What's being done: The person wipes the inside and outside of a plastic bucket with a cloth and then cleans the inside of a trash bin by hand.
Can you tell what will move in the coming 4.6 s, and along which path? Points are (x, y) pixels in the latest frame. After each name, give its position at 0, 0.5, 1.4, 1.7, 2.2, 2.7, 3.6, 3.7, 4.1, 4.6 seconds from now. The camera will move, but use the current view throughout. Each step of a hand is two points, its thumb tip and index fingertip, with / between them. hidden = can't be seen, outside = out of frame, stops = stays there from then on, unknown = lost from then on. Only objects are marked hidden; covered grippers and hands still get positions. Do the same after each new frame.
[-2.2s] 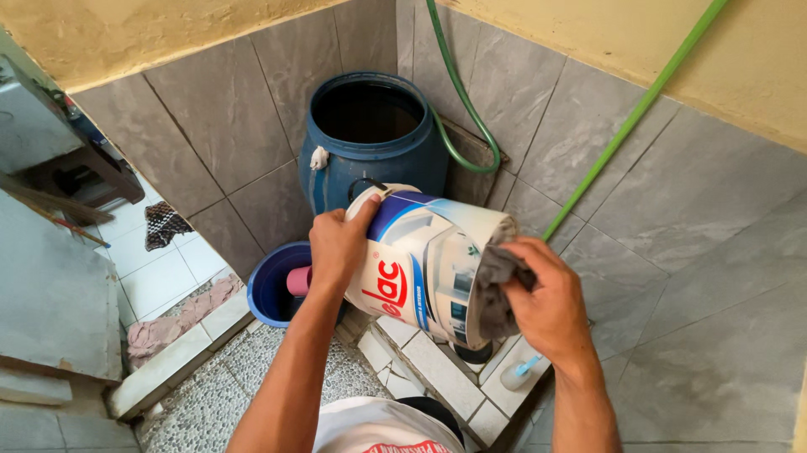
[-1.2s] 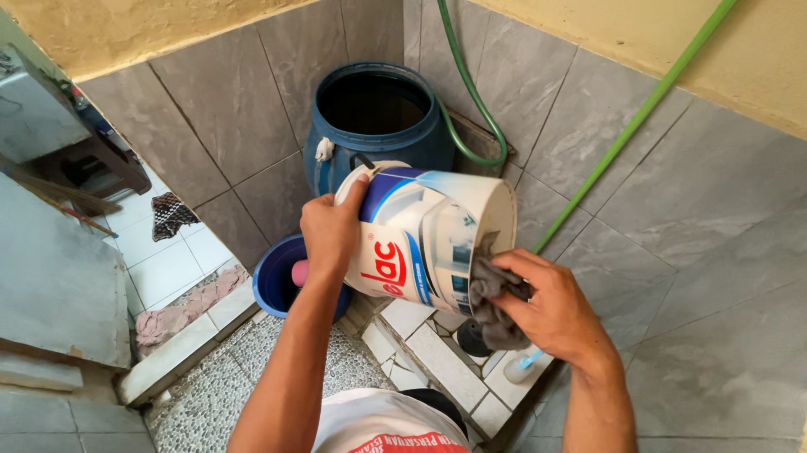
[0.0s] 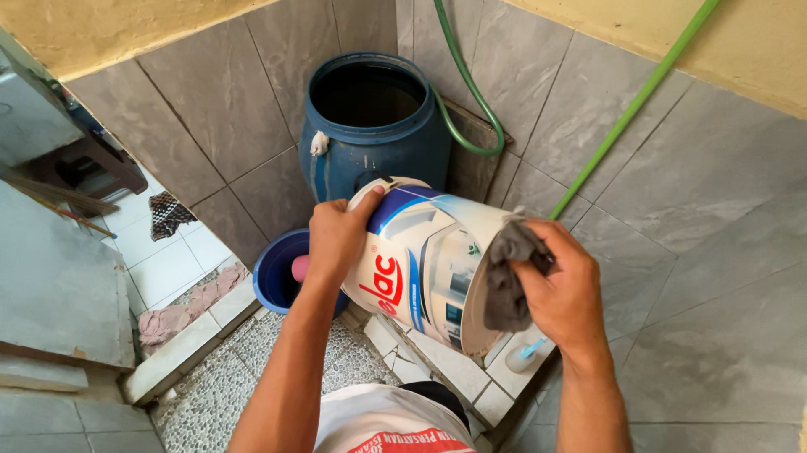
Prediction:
white plastic paint bucket: (426, 264) (427, 250) (426, 233) (427, 258) (425, 251) (420, 239) (428, 251) (423, 235) (429, 253) (418, 246)
gray cleaning cloth: (512, 274) (497, 283) (520, 289) (509, 276) (493, 300) (489, 309) (520, 275) (515, 299) (518, 274) (536, 398)
left hand: (378, 189)/(365, 221) (369, 180)/(356, 212) (353, 169)/(352, 203) (379, 186)/(365, 218) (369, 182)/(357, 216) (354, 176)/(350, 211) (365, 179)/(362, 212) (353, 172)/(353, 204) (371, 181)/(362, 218) (354, 181)/(351, 214)
right hand: (504, 264)/(506, 233) (493, 281)/(489, 252) (517, 273)/(522, 242) (500, 269)/(502, 239) (484, 298)/(480, 266) (485, 306)/(484, 276) (521, 249)/(526, 229) (509, 277)/(509, 245) (523, 243)/(526, 225) (503, 389)/(507, 288)

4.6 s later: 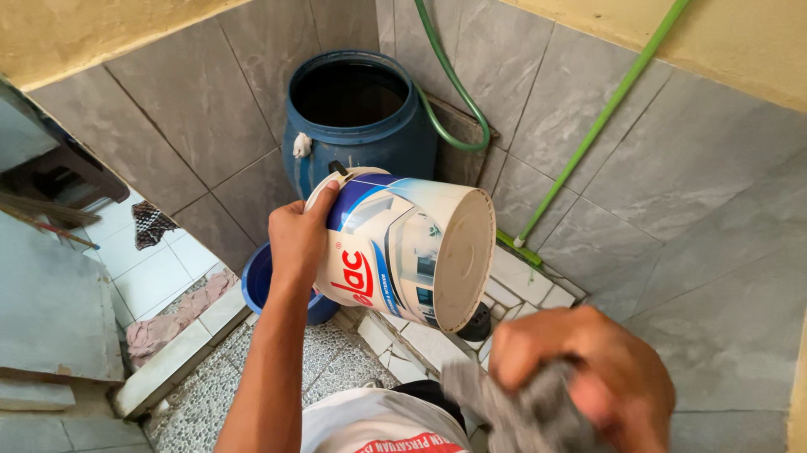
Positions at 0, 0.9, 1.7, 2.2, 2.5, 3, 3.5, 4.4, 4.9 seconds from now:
white plastic paint bucket: (401, 248) (406, 253) (394, 239) (388, 238) (404, 263) (413, 270) (410, 264) (420, 271) (408, 290)
gray cleaning cloth: (520, 405) hidden (470, 292) (467, 298) (494, 271) (503, 270) (503, 288) (465, 335) (451, 352)
left hand: (332, 185)/(330, 218) (338, 188)/(338, 218) (319, 182)/(323, 215) (312, 184)/(314, 218) (337, 196)/(331, 232) (356, 206)/(349, 238) (371, 227)/(364, 246) (416, 319)/(427, 311) (401, 333)/(407, 329)
right hand: (487, 396)/(487, 293) (509, 327)/(538, 265) (476, 289)/(470, 259) (475, 291)/(464, 262) (494, 246)/(495, 218) (500, 246)/(505, 223) (508, 271)/(515, 260) (469, 322)/(473, 321) (458, 341)/(464, 340)

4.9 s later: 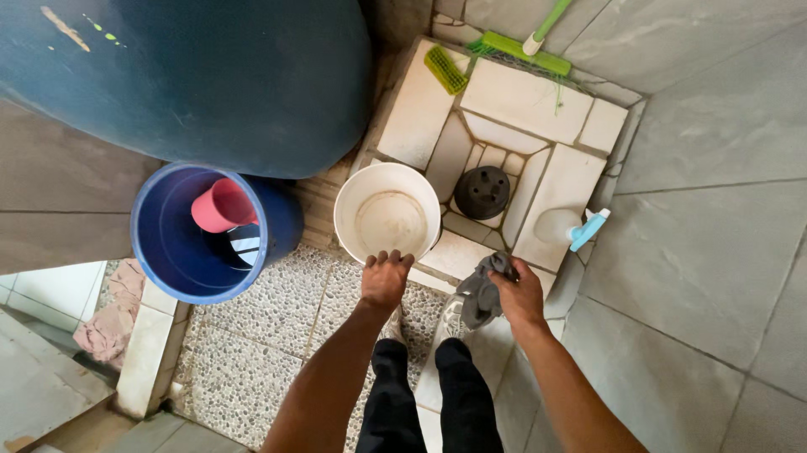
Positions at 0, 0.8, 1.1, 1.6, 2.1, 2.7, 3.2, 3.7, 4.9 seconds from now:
white plastic paint bucket: (387, 214) (395, 231) (395, 231) (395, 231) (395, 231) (395, 231) (395, 231) (395, 231) hidden
gray cleaning cloth: (483, 289) (543, 306) (581, 301) (598, 295) (653, 273) hidden hidden hidden hidden
spray bottle with blue trigger: (570, 228) (570, 228) (570, 228) (578, 228) (643, 172) hidden hidden hidden hidden
left hand: (400, 272)/(406, 263) (493, 282)/(489, 251) (556, 263)/(565, 216) (570, 242)/(593, 207) (679, 185)/(688, 138) unknown
right hand: (490, 271)/(496, 261) (558, 289)/(561, 285) (600, 290)/(605, 284) (618, 286)/(623, 280) (682, 257)/(692, 247) unknown

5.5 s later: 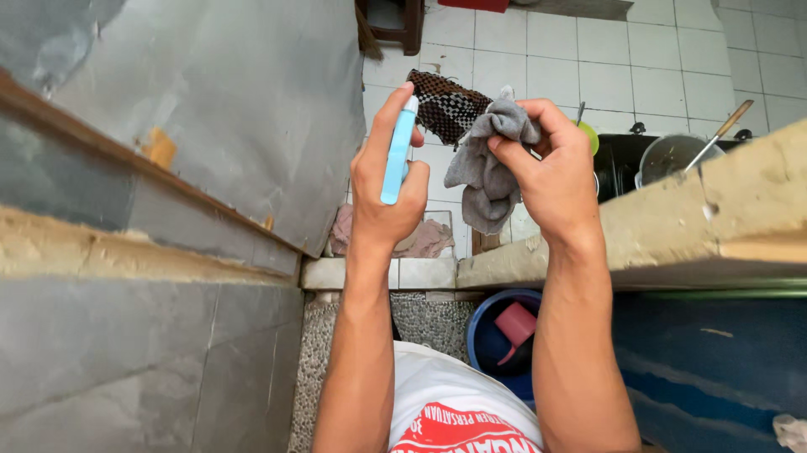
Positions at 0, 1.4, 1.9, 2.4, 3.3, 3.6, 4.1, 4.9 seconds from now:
gray cleaning cloth: (489, 164) outside outside outside outside outside outside outside
spray bottle with blue trigger: (400, 170) outside outside outside outside outside outside outside
left hand: (409, 160)/(404, 90) outside outside outside outside outside outside outside
right hand: (492, 139)/(499, 118) outside outside outside outside outside outside outside

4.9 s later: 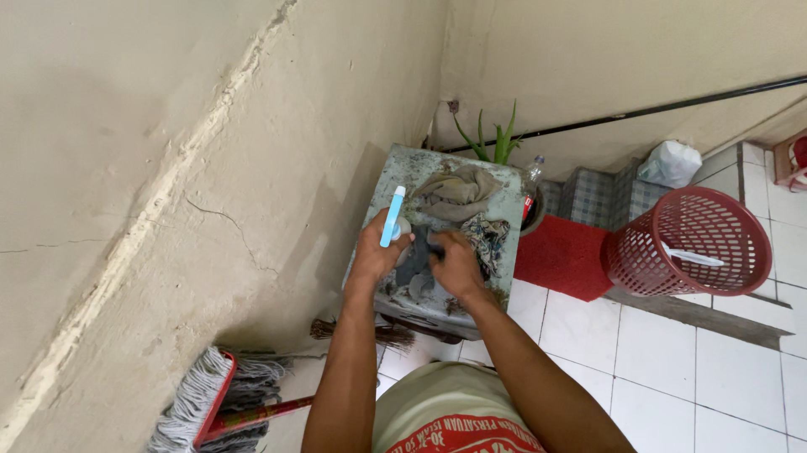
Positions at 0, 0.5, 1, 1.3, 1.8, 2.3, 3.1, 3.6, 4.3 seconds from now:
gray cleaning cloth: (416, 260) (421, 258) (422, 254) (416, 257) (439, 246) hidden hidden hidden hidden
left hand: (412, 237)/(402, 214) (404, 245)/(395, 224) (403, 244)/(390, 226) (409, 249)/(386, 207) (364, 228)/(332, 178) (535, 237)/(525, 160) outside outside outside
right hand: (428, 265)/(428, 237) (440, 272)/(447, 242) (414, 281)/(422, 244) (419, 259)/(430, 225) (477, 201)/(495, 167) (611, 235)/(638, 200) outside outside outside

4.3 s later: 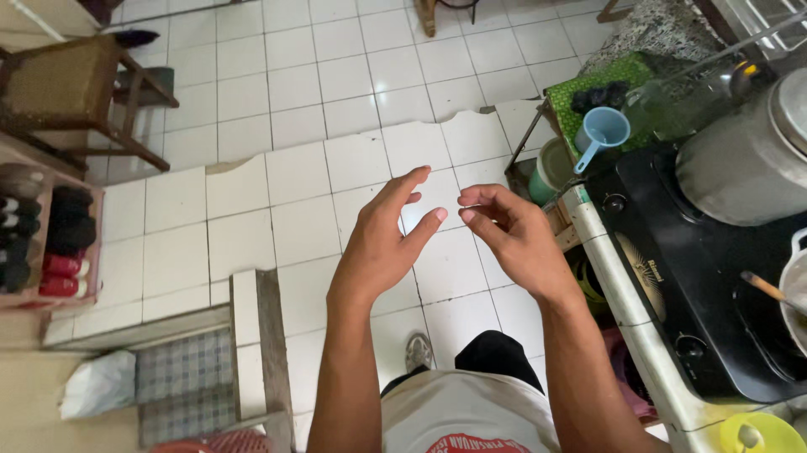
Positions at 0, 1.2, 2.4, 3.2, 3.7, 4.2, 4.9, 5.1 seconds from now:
black plastic bag: (600, 97) outside outside outside outside (773, 9) (546, 225) (559, 304)
left hand: (445, 212)/(427, 168) (634, 24)/(635, 6) outside outside outside (748, 5)/(801, 12) (484, 200)/(505, 268) (533, 295)/(540, 340)
right hand: (467, 215)/(464, 198) (659, 33)/(657, 35) outside outside outside (744, 37)/(782, 36) (553, 213)/(539, 291) (562, 315)/(542, 358)

